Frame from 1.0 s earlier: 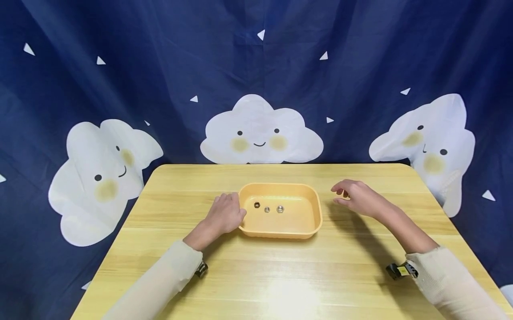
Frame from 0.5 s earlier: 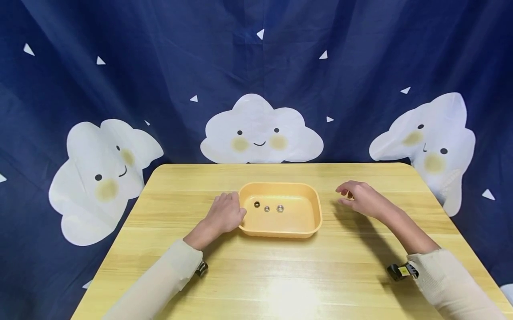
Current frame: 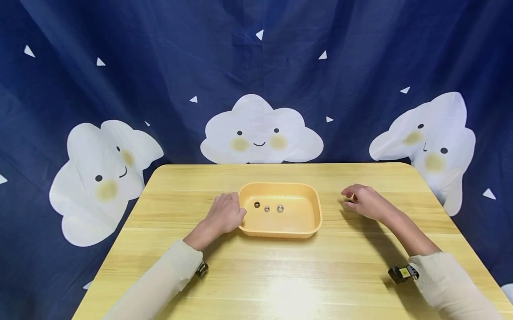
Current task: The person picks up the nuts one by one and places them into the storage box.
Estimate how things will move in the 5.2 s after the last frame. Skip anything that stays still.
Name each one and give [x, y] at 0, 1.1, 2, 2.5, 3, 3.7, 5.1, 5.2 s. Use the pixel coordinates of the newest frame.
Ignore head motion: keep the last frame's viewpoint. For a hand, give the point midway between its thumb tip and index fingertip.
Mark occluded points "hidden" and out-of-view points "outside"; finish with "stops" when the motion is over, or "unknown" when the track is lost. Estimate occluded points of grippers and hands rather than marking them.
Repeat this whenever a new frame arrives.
dark metal hex nut: [350, 201] [350, 203] [350, 202] [350, 203] [349, 201] [346, 199] [333, 191] [332, 191]
right hand: [343, 200] [348, 204] [350, 204] [349, 205] [349, 205] [346, 202] [333, 194] [333, 193]

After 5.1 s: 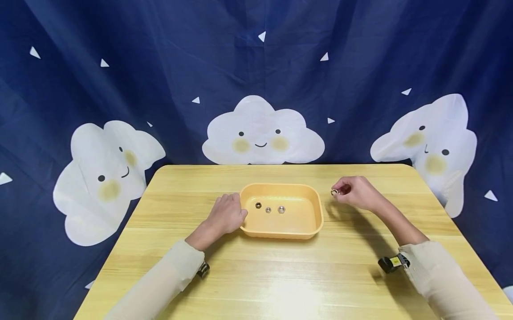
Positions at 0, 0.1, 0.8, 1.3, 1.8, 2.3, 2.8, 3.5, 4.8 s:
dark metal hex nut: [334, 192] [333, 192] [329, 190] [323, 189] [317, 192] [310, 195] [304, 200] [298, 205] [292, 212]
right hand: [335, 195] [334, 194] [330, 193] [324, 192] [318, 195] [312, 197] [306, 202] [300, 208] [291, 215]

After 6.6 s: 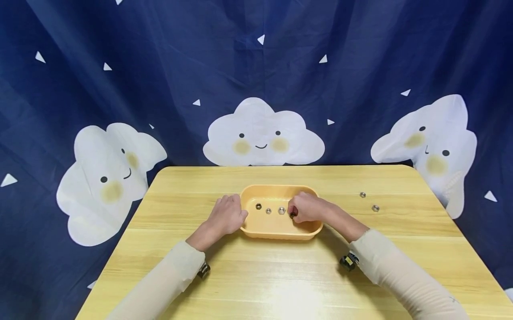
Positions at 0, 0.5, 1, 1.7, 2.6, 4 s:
right hand: [292, 218] [291, 218] [292, 211] [297, 209] [309, 201] [331, 202]

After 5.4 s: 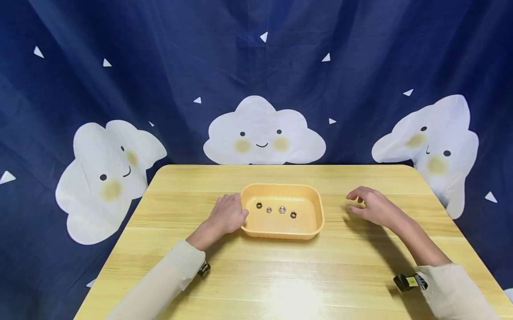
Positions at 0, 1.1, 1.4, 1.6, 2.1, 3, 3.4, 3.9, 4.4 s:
right hand: [348, 204] [364, 208] [366, 208] [367, 209] [371, 211] [375, 210] stops

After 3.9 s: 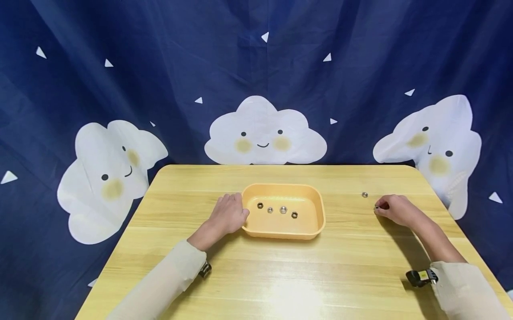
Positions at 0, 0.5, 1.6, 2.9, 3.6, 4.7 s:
silver hex nut: [376, 209] [377, 208] [370, 203] [350, 195] [337, 193] [315, 194]
right hand: [377, 211] [377, 209] [369, 205] [349, 196] [335, 195] [313, 194]

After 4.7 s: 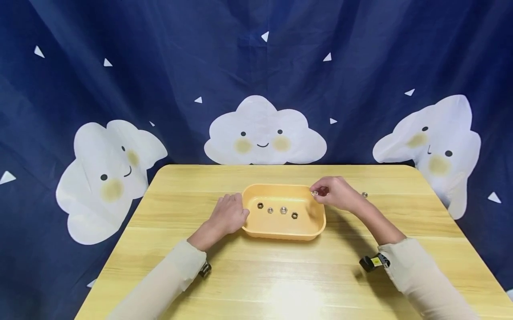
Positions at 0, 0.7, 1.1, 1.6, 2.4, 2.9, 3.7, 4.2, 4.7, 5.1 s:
silver hex nut: [315, 194] [302, 197] [299, 199] [295, 203] [295, 206] stops
right hand: [313, 194] [301, 199] [298, 201] [293, 205] [297, 211] [295, 211] [298, 209] [297, 204] [302, 199] [306, 197]

